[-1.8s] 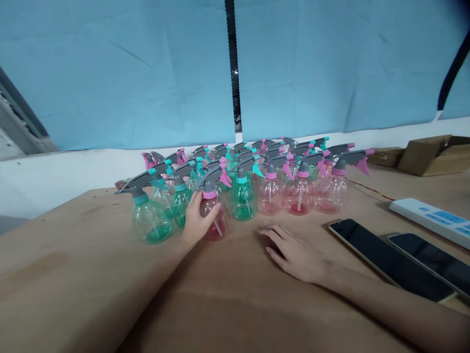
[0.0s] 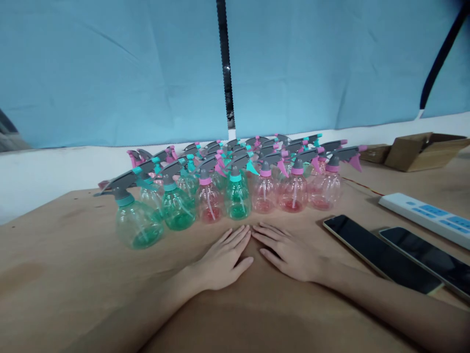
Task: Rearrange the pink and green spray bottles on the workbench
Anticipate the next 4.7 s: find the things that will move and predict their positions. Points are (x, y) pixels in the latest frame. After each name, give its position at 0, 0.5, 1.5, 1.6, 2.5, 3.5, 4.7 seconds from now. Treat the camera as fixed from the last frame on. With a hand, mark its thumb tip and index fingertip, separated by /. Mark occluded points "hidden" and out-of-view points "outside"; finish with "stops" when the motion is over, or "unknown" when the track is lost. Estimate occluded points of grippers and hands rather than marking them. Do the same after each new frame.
green spray bottle: hidden hidden hidden hidden hidden (244, 158) (246, 225)

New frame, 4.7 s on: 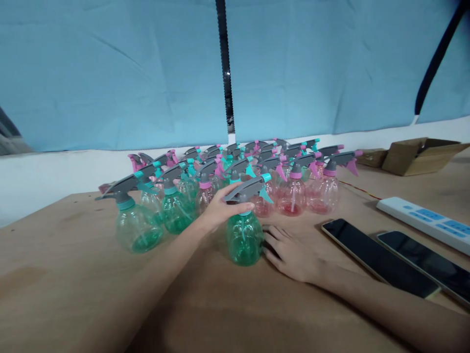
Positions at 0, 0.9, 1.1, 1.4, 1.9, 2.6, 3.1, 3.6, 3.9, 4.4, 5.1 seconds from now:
green spray bottle: (245, 228) (244, 231) (244, 230) (246, 232) (246, 231) (245, 233) (244, 234) (247, 237) (245, 236) (246, 235) (242, 214)
left hand: (252, 207)/(250, 187) (244, 198)/(254, 182) (243, 198)/(253, 184) (244, 201)/(251, 192) (246, 200)/(260, 186) (246, 202)/(260, 189) (245, 203)/(257, 193) (250, 205)/(259, 195) (251, 205)/(264, 189) (260, 204)/(263, 193) (243, 227)/(229, 199)
right hand: (265, 249)/(256, 240) (268, 252)/(255, 240) (268, 251)/(255, 241) (268, 252)/(255, 241) (268, 252)/(255, 239) (267, 251)/(255, 239) (267, 252)/(254, 240) (267, 251)/(254, 239) (267, 251)/(254, 240) (269, 252)/(256, 224) (264, 249)/(248, 225)

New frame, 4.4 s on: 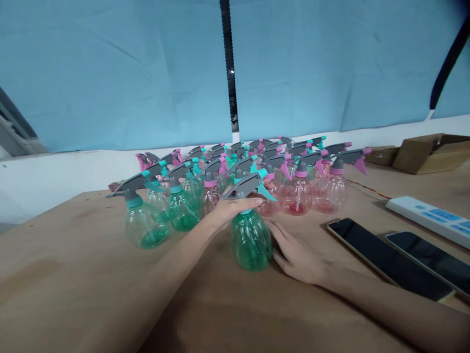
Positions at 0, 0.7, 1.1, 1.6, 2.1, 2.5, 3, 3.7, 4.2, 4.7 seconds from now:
green spray bottle: (250, 232) (246, 212) (244, 204) (243, 200) stops
left hand: (264, 202)/(268, 191) (247, 225)/(233, 197) (242, 221)/(248, 201) (249, 225)/(250, 202) (251, 228)/(248, 203) (258, 255)/(257, 230) (259, 255)/(258, 231) (254, 256)/(254, 233) (251, 255)/(258, 242) (251, 257)/(257, 242)
right hand: (273, 250)/(260, 222) (268, 246)/(253, 223) (269, 246)/(253, 223) (267, 247)/(254, 225) (266, 249)/(254, 231) (267, 249)/(254, 233) (266, 250)/(254, 233) (267, 250)/(255, 234) (288, 157)/(277, 147) (268, 145)/(269, 144)

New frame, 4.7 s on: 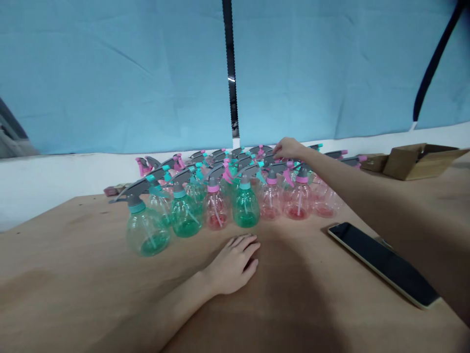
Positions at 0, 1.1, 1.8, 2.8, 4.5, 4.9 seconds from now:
pink spray bottle: (273, 164) (251, 231) (248, 229) (251, 235) hidden (250, 243)
left hand: (257, 262)/(261, 246) (235, 234)/(232, 210) (240, 235)/(235, 214) (251, 197)/(258, 182) unknown
right hand: (270, 152)/(270, 150) (271, 192)/(261, 186) (268, 242)/(263, 209) (271, 255)/(258, 236) stops

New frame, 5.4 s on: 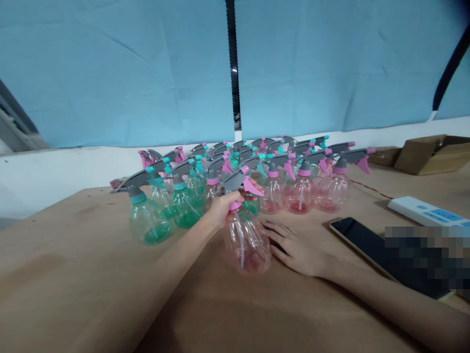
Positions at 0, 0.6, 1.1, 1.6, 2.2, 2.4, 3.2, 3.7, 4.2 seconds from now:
pink spray bottle: (245, 233) (247, 232) (275, 221) (280, 206) (276, 194) (275, 192) (271, 189) stops
left hand: (246, 200)/(258, 185) (249, 198)/(259, 185) (285, 223)/(276, 203) (275, 233)/(269, 205) (276, 237)/(269, 211) (277, 238)/(270, 213) (271, 258)/(270, 234) (241, 262)/(248, 239) (242, 262)/(249, 238)
right hand: (268, 247)/(258, 231) (272, 241)/(260, 225) (271, 245)/(280, 201) (276, 225)/(292, 191) (279, 215)/(275, 192) (280, 209)/(273, 189) (272, 222)/(268, 200) (263, 250)/(252, 233) (262, 254)/(250, 238)

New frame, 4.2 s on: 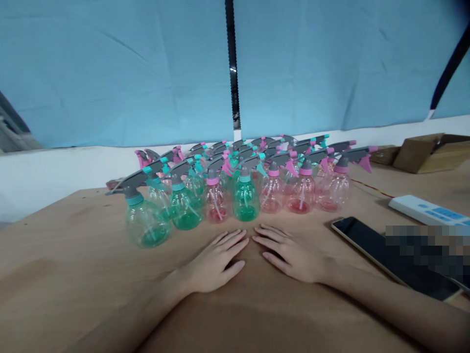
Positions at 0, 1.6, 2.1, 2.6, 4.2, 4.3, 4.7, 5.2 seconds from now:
pink spray bottle: hidden hidden (298, 156) hidden hidden (250, 229) (240, 229) (240, 229)
right hand: (265, 256)/(252, 240) (295, 161)/(283, 157) (305, 149)/(302, 147) unknown

